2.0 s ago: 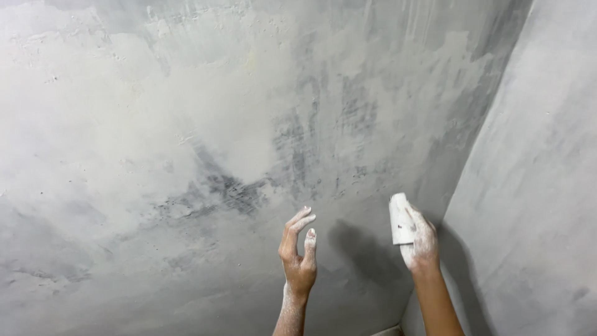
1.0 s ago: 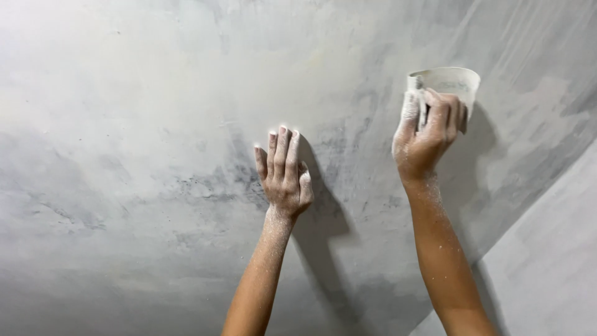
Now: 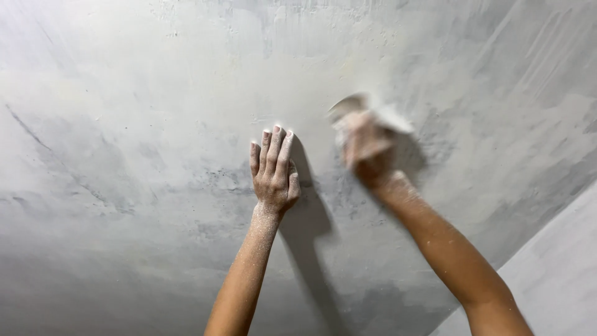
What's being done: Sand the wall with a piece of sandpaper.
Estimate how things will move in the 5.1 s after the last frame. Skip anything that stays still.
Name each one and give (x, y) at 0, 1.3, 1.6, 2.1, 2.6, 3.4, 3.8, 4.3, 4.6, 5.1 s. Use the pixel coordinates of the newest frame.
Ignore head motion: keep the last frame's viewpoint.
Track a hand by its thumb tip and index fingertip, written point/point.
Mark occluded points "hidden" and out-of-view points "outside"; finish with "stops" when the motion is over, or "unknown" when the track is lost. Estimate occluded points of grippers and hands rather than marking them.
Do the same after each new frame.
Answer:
curled white sandpaper sheet: (371, 114) (402, 168) (493, 153) outside outside outside outside (579, 96) (573, 70) (527, 3)
left hand: (287, 165)/(287, 135) (298, 181)/(299, 155) (307, 187)/(311, 160) (382, 203)/(389, 179) (416, 188)/(429, 162) (420, 170)/(433, 140) (398, 162)/(404, 130) (384, 155)/(392, 123) (363, 136)/(376, 104) (318, 109)/(331, 75)
right hand: (405, 79)/(409, 80) (408, 160)/(419, 151) (453, 159)/(461, 160) (553, 160)/(559, 160) (584, 146)/(587, 146) (577, 118)/(578, 117) (579, 121)/(584, 120) (529, 103)/(533, 104) (545, 72)/(539, 77) (490, 7)/(494, 1)

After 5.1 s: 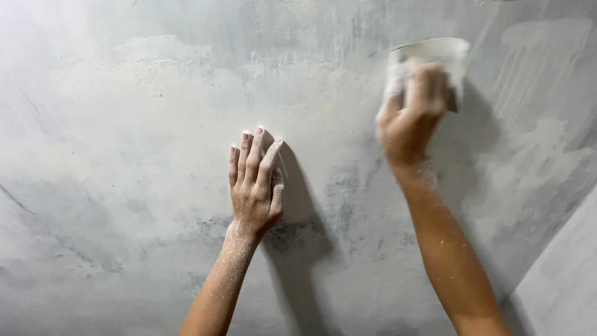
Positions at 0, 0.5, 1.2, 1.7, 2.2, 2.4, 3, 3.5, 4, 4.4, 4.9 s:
curled white sandpaper sheet: (429, 63) (317, 113) (386, 75) (343, 104) (299, 160) (275, 217) (303, 143) (257, 142) (196, 183) (184, 216) (202, 243)
left hand: (272, 172)/(276, 142) (254, 171)/(249, 140) (230, 190)/(226, 160) (212, 206)/(205, 177) (216, 225)/(210, 199) (204, 230)/(199, 202) (179, 237)/(172, 210) (165, 226)/(158, 199) (152, 216)/(144, 192) (128, 225)/(123, 201) (129, 235)/(125, 210)
right hand: (400, 70)/(402, 65) (354, 76)/(357, 65) (366, 81)/(367, 82) (314, 116)/(317, 111) (283, 167)/(280, 161) (265, 223)/(265, 223) (275, 158)/(278, 153) (245, 152)/(243, 144) (175, 187)/(176, 178) (228, 168)/(232, 166) (249, 195)/(249, 190)

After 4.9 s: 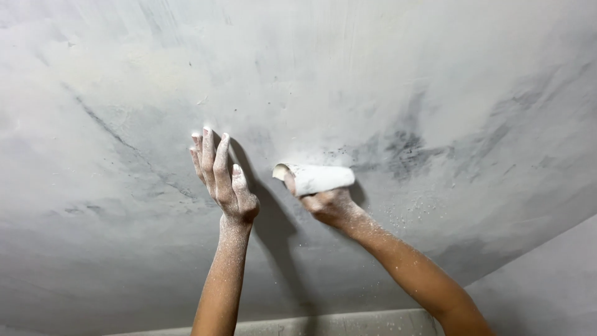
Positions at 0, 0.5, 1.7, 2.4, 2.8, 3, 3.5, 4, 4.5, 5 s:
curled white sandpaper sheet: (316, 178) (300, 194) (357, 325) outside outside outside (146, 335) (107, 281) (10, 201) outside
left hand: (233, 169)/(224, 136) (226, 185)/(215, 154) (270, 321)/(271, 301) outside outside outside outside (12, 327)/(17, 304) outside outside
right hand: (383, 121)/(388, 114) (287, 198)/(277, 187) (357, 316)/(353, 314) outside outside outside (141, 334)/(149, 318) (105, 281)/(112, 269) (9, 219)/outside outside

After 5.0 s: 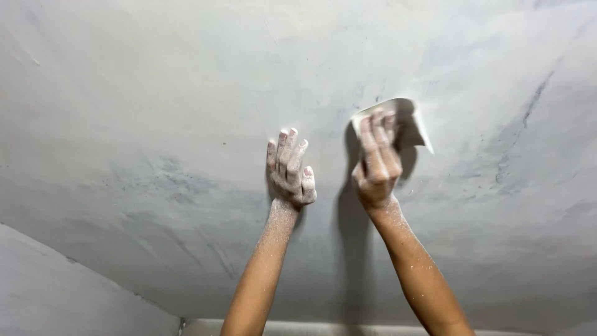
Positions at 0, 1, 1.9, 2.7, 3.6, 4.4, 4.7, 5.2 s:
curled white sandpaper sheet: (394, 122) (399, 118) (397, 51) (320, 135) (368, 228) (367, 265) (345, 285) (296, 320)
left hand: (302, 167)/(302, 145) (294, 159)/(301, 134) (256, 144)/(256, 112) (233, 158)/(236, 129) (274, 248)/(275, 231) (300, 304)/(301, 288) (282, 328)/(282, 311) outside
right hand: (382, 138)/(375, 117) (379, 135)/(373, 112) (363, 79)/(357, 46) (318, 157)/(312, 157) (377, 233)/(377, 222) (376, 265)/(371, 255) (354, 284)/(349, 272) (309, 320)/(306, 305)

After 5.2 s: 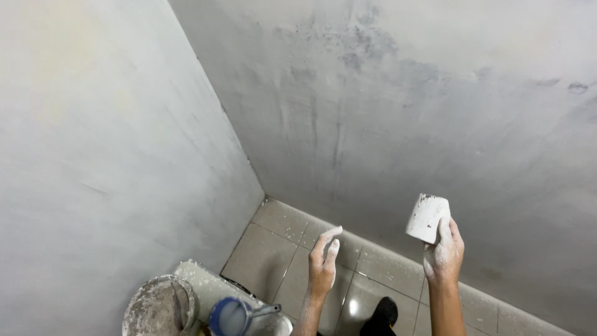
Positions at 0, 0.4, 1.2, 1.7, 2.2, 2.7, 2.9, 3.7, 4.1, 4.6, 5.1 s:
curled white sandpaper sheet: (427, 217) (412, 204) (392, 110) outside outside outside (404, 34) (443, 2) outside outside outside
left hand: (335, 242)/(340, 230) (312, 229)/(317, 218) (309, 126)/(315, 119) (324, 55)/(328, 40) (329, 35)/(336, 10) (314, 42)/(325, 18) (323, 45)/(334, 19) (348, 43)/(353, 9) (342, 34)/outside (335, 29)/outside outside
right hand: (446, 220)/(441, 210) (431, 206)/(428, 199) (411, 105)/(403, 99) (492, 7)/outside outside (440, 1)/outside (395, 40)/(387, 41) (429, 20)/(421, 21) (416, 21)/(414, 18) outside outside

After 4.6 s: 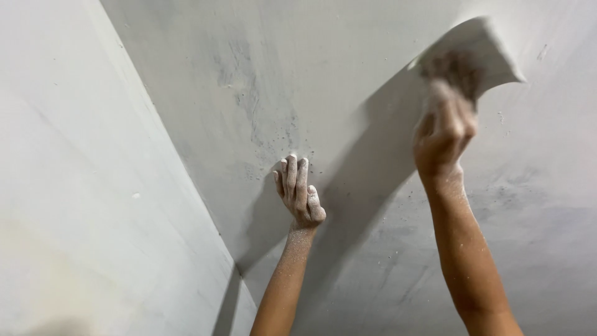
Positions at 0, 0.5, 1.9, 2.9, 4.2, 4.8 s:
curled white sandpaper sheet: (466, 60) (419, 34) outside (362, 144) (377, 171) (470, 156)
left hand: (308, 188)/(303, 160) (299, 137)/(292, 105) (282, 129)/(271, 100) (312, 149)/(307, 122) (319, 176)/(316, 150) (327, 183)/(324, 158)
right hand: (417, 112)/(403, 111) (385, 74)/(378, 73) outside (370, 153)/(364, 158) (373, 178)/(371, 187) (448, 169)/(440, 176)

